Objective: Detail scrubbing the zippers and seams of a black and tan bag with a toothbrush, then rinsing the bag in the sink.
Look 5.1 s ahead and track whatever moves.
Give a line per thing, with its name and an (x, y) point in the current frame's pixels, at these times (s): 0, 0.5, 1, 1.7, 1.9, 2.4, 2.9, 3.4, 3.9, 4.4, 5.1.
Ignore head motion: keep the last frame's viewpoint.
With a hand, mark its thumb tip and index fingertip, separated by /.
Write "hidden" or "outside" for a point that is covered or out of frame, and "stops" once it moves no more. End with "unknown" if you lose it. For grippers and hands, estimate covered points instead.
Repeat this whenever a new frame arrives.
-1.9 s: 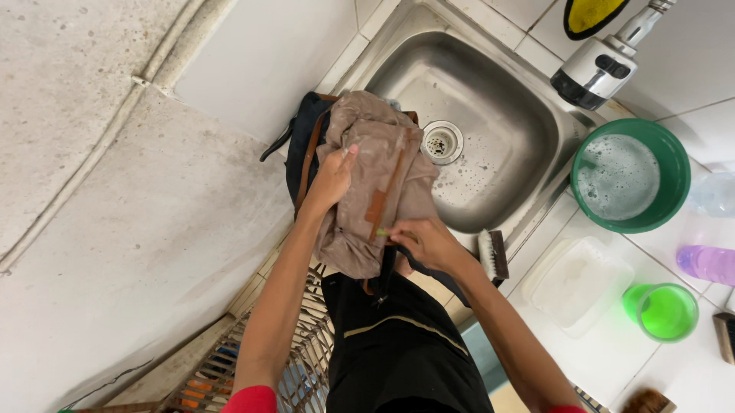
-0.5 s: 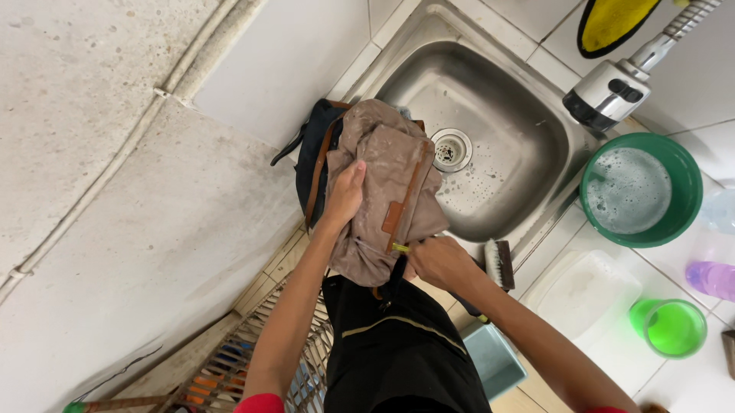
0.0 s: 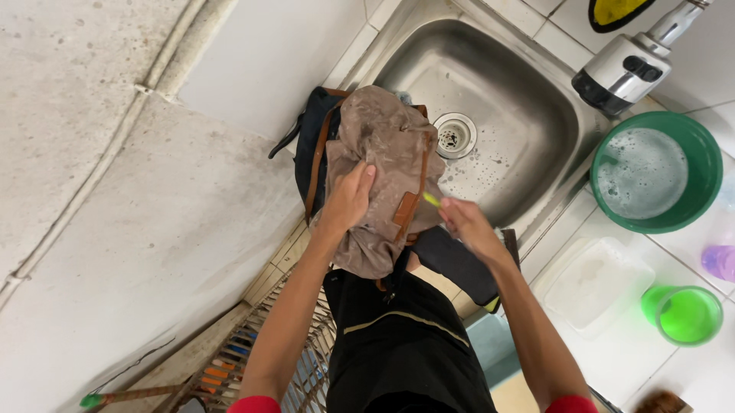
yellow-green toothbrush: (434, 201) (596, 183) (676, 171) (435, 178) (431, 176) (421, 172) (412, 168) (418, 173) (423, 178) (428, 183) (420, 157)
left hand: (370, 169)/(374, 162) (365, 163)/(359, 160) (392, 169)/(382, 152) (392, 164)/(389, 163) (406, 157)/(397, 163) (372, 124)/(370, 132) (368, 119)/(368, 118) (354, 100)/(369, 114) (354, 106)/(379, 135) (338, 113)/(364, 140) (362, 113)/(373, 115)
right hand: (445, 201)/(442, 223) (626, 217)/(613, 217) (690, 210)/(682, 196) (463, 195)/(454, 187) (425, 162)/(421, 162) (431, 154)/(426, 153) (414, 174)/(412, 172) (401, 164)/(397, 162) (401, 181)/(397, 184) (447, 188)/(438, 204) (413, 148)/(414, 170)

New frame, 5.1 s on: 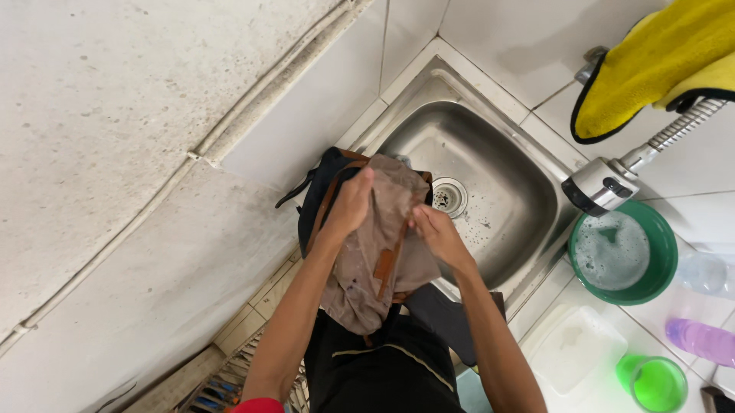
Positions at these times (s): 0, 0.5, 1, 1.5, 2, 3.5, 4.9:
yellow-green toothbrush: (434, 220) (431, 201) (429, 211) (438, 227) hidden (674, 288) (435, 201)
left hand: (369, 174)/(377, 175) (360, 172)/(362, 200) (398, 205)/(384, 200) (359, 174)/(352, 185) (348, 174)/(359, 183) (383, 249)/(365, 259) (368, 247)/(358, 260)
right hand: (413, 209)/(413, 230) (428, 199)/(422, 216) (414, 218)/(411, 218) (414, 232)/(407, 231) (389, 215)/(386, 217) (662, 315)/(657, 294) (430, 208)/(449, 204)

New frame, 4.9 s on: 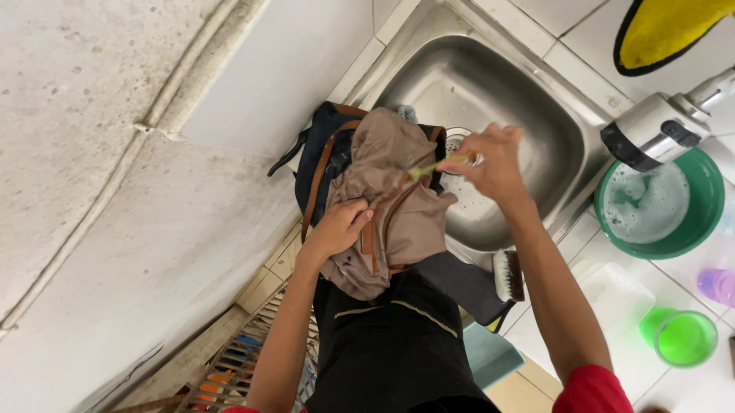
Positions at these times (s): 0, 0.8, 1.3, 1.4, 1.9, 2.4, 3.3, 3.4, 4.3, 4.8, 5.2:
yellow-green toothbrush: (438, 166) (576, 220) (453, 185) stops
white-bristled scrub brush: (508, 275) (508, 275) (508, 264) (506, 262) (688, 204) (572, 185) (394, 138) (382, 153) (347, 189) (366, 197) (379, 211)
left hand: (370, 212)/(360, 226) (442, 268)/(442, 212) (333, 221)/(345, 207) (332, 219)/(340, 204) (354, 204)/(376, 189) (341, 208)/(365, 192) (346, 211)/(365, 195) (338, 206)/(363, 188) (344, 186)/(355, 187) (364, 192)/(373, 192) (378, 171)/(379, 168)
right hand: (436, 167)/(458, 161) (579, 268)/(580, 238) (495, 269)/(521, 259) (493, 273)/(523, 257) (681, 204)/(719, 192) (548, 185)/(574, 172) (383, 149)/(396, 130) (369, 160)/(383, 135) (341, 193)/(350, 173) (359, 191)/(373, 170) (368, 204)/(390, 178)

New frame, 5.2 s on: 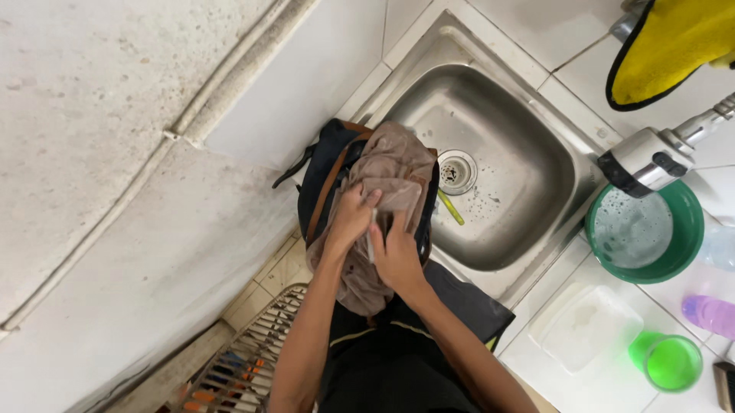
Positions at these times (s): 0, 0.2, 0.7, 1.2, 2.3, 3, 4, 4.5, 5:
white-bristled scrub brush: (382, 229) (401, 178) (404, 166) (495, 156) (433, 224) (425, 217) (483, 217) (392, 177) (517, 186)
left hand: (383, 190)/(382, 188) (365, 184)/(368, 181) (352, 181)/(352, 178) (407, 201)/(399, 183) (394, 237)/(388, 208) (389, 237)/(390, 209) (374, 200)/(387, 192) (379, 192)/(380, 178) (479, 249)/(486, 232)
right hand: (372, 222)/(394, 198) (393, 176)/(412, 167) (395, 166)/(416, 158) (480, 151)/(509, 149) (416, 221)/(439, 210) (412, 227)/(429, 212) (494, 197)/(478, 201) (383, 176)/(401, 169) (516, 163)/(526, 170)

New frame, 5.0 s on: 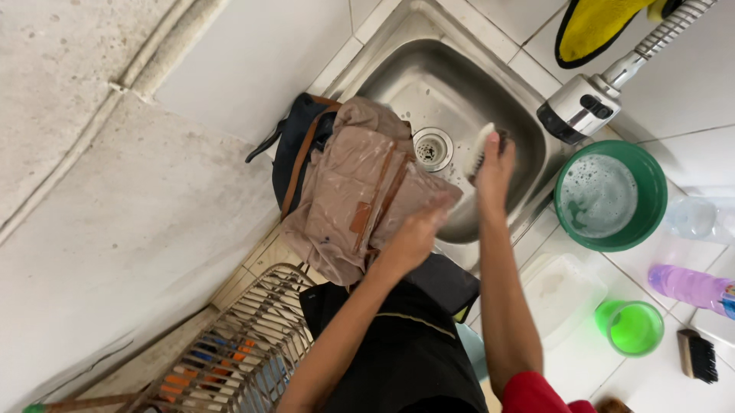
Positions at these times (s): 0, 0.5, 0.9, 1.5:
white-bristled scrub brush: (486, 153) (446, 190) (450, 205) (443, 219)
left hand: (450, 217)/(457, 200) (455, 256)/(455, 242) (409, 238)/(409, 229) (364, 215)/(382, 193)
right hand: (482, 127)/(496, 138) (435, 194)/(455, 186) (439, 208)/(460, 199) (438, 223)/(454, 211)

